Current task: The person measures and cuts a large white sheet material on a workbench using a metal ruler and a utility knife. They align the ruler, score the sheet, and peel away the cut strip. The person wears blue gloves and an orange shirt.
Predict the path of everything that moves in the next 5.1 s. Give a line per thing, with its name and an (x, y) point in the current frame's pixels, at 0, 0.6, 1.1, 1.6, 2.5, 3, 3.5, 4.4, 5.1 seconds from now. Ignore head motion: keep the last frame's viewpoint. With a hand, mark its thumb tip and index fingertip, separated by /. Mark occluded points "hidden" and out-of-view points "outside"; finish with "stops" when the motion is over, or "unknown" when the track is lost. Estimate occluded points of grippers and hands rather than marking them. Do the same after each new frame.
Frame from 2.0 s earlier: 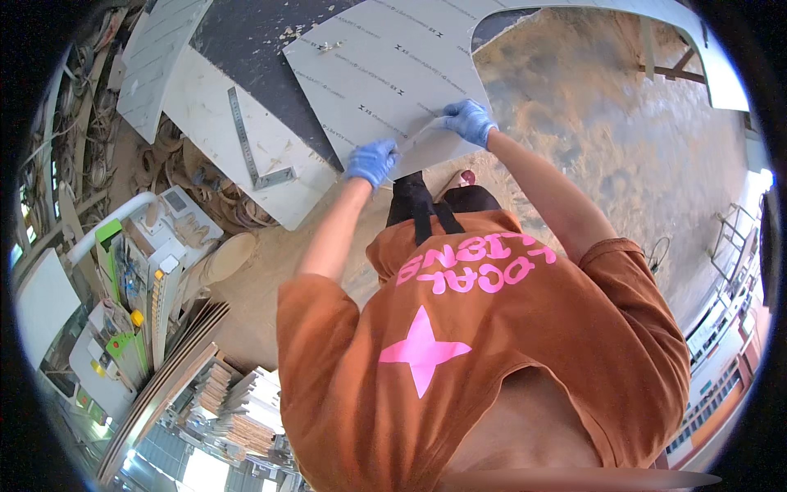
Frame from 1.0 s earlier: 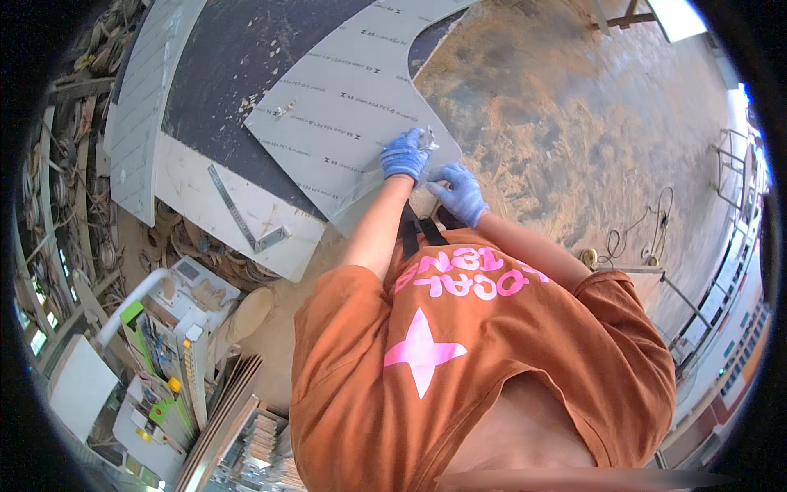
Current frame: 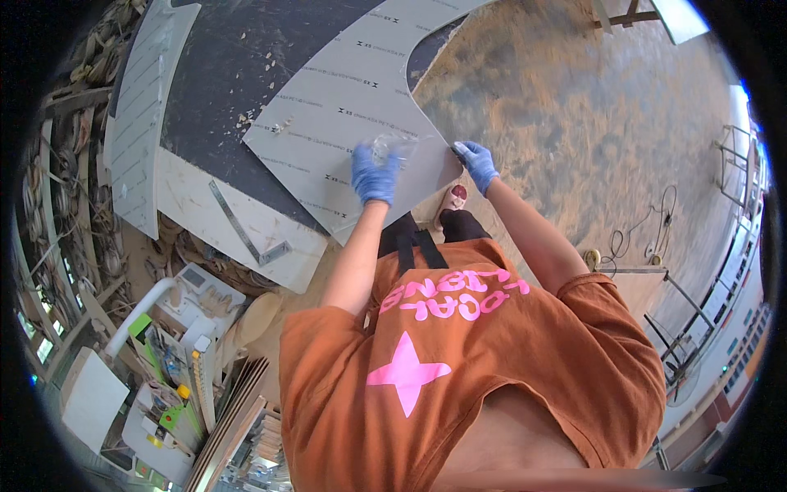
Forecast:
clear protective plastic film: (391, 148) (420, 142) (406, 124) (403, 122) (409, 118) (405, 116) (411, 122) (391, 128) (400, 107)
left hand: (393, 149)/(374, 141) (421, 142)/(413, 140) (423, 131)/(411, 129) (406, 134)/(401, 134) (406, 120)/(398, 118) (409, 129)/(397, 122) (413, 125)/(402, 116) (396, 125)/(381, 120) (397, 110)/(389, 110)
right hand: (454, 143)/(450, 145) (446, 147)/(441, 131) (397, 109)/(396, 105) (414, 118)/(409, 113) (425, 124)/(421, 111) (416, 106)/(412, 104) (420, 115)/(414, 110) (396, 114)/(393, 111) (403, 106)/(405, 98)

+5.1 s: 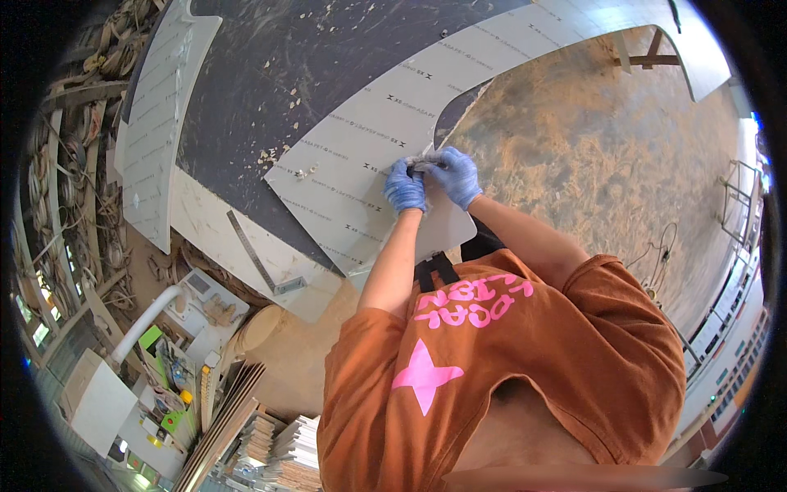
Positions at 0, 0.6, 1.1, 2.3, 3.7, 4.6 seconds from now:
clear protective plastic film: (423, 164) (415, 159) (420, 144) (410, 178) (418, 153) (426, 134)
left hand: (419, 164)/(411, 162) (424, 164)/(410, 159) (416, 134)/(408, 135) (408, 126)/(401, 124) (424, 125)/(417, 114) (436, 118)/(421, 108)
right hand: (427, 166)/(429, 157) (425, 141)/(423, 140) (428, 110)/(424, 99) (493, 199)/(493, 200) (429, 121)/(427, 115) (442, 97)/(438, 94)

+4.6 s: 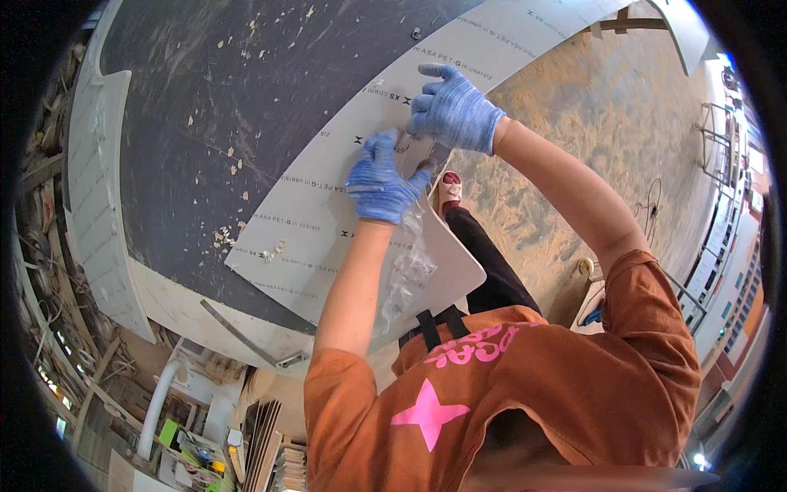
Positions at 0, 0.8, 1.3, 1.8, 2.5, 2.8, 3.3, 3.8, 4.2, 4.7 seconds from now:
clear protective plastic film: (413, 178) (421, 155) (429, 123) (460, 88) (478, 69) (504, 59) (491, 41) (490, 42) (493, 46) (490, 49)
left hand: (423, 153)/(402, 143) (436, 125)/(418, 112) (442, 97)/(435, 91) (462, 104)/(446, 83) (480, 80)/(465, 59) (490, 52)/(487, 47) (493, 50)/(479, 36) (488, 44)/(486, 37) stops
right hand: (427, 123)/(420, 121) (446, 99)/(437, 98) (473, 100)/(469, 86) (491, 62)/(485, 56) (500, 51)/(490, 45) (524, 56)/(521, 45) outside (512, 70)/(506, 62) (503, 55)/(495, 62) (501, 58)/(494, 62)

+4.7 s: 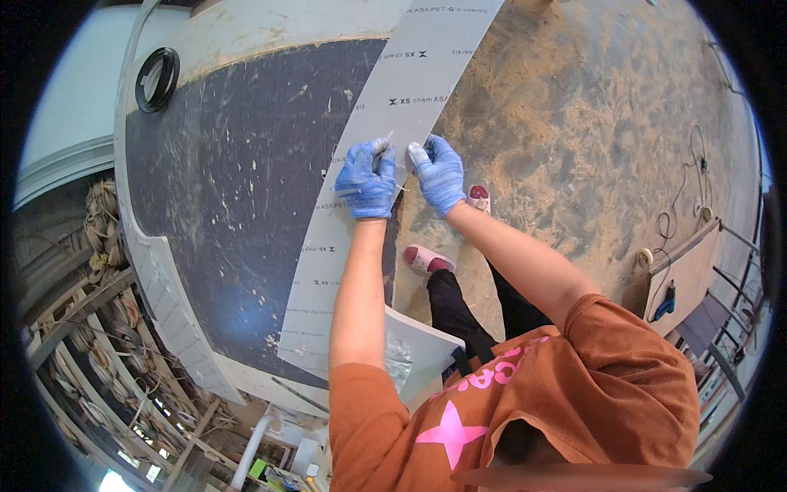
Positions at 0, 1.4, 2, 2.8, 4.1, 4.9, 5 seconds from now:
clear protective plastic film: (393, 145) (404, 153) (401, 140) (408, 126) (425, 90) (461, 46) (468, 38)
left hand: (387, 149)/(381, 143) (403, 152)/(405, 142) (405, 142)/(402, 128) (394, 125)/(386, 127) (436, 97)/(417, 74) (465, 57)/(450, 50) (468, 58)/(455, 51)
right hand: (409, 145)/(413, 145) (487, 179)/(476, 188) (498, 179)/(481, 193) (436, 130)/(428, 111) (442, 84)/(439, 80) (468, 29)/(461, 26) (470, 20)/(464, 15)

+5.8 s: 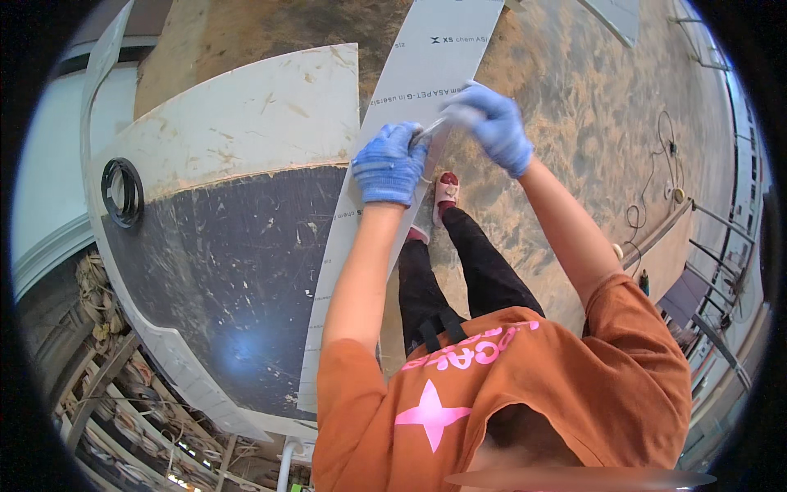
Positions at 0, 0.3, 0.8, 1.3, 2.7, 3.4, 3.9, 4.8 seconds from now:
clear protective plastic film: (428, 130) (426, 122) (455, 81) (441, 84) (462, 17) (487, 1) outside outside
left hand: (423, 138)/(413, 128) (417, 136)/(409, 134) (443, 95)/(433, 87) (448, 100)/(421, 79) (462, 22)/(455, 15) (479, 3)/outside outside outside
right hand: (444, 117)/(443, 105) (442, 109)/(435, 100) (493, 57)/(486, 51) (456, 49)/(451, 42) (476, 10)/(479, 12) outside outside outside

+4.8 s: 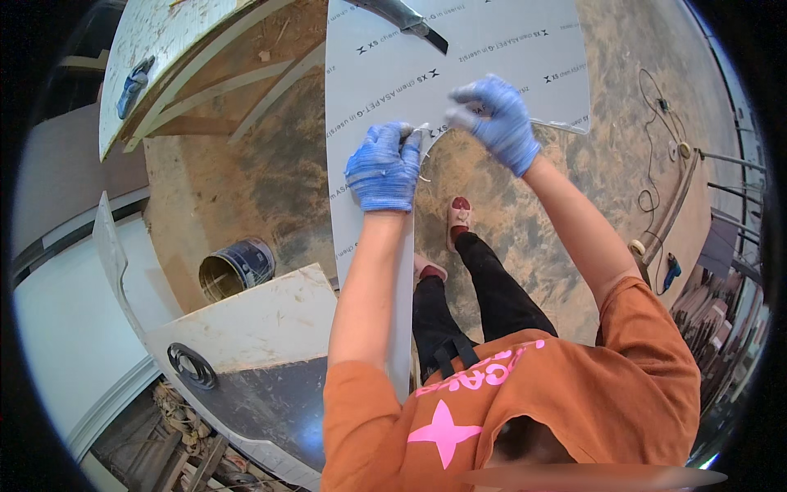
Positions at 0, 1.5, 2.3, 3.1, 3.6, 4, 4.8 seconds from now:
clear protective plastic film: (428, 130) (446, 111) (472, 98) (462, 95) (462, 95) (467, 100) (483, 89)
left hand: (412, 133)/(403, 130) (436, 107)/(426, 101) (459, 88)/(447, 84) (453, 85)/(442, 81) (450, 86)/(440, 82) (446, 91)/(437, 86) (481, 114)/(474, 74)
right hand: (441, 117)/(448, 97) (455, 111)/(463, 96) (487, 112)/(494, 92) (491, 113)/(480, 110) (492, 110)/(477, 106) (505, 110)/(491, 102) (497, 92)/(492, 87)

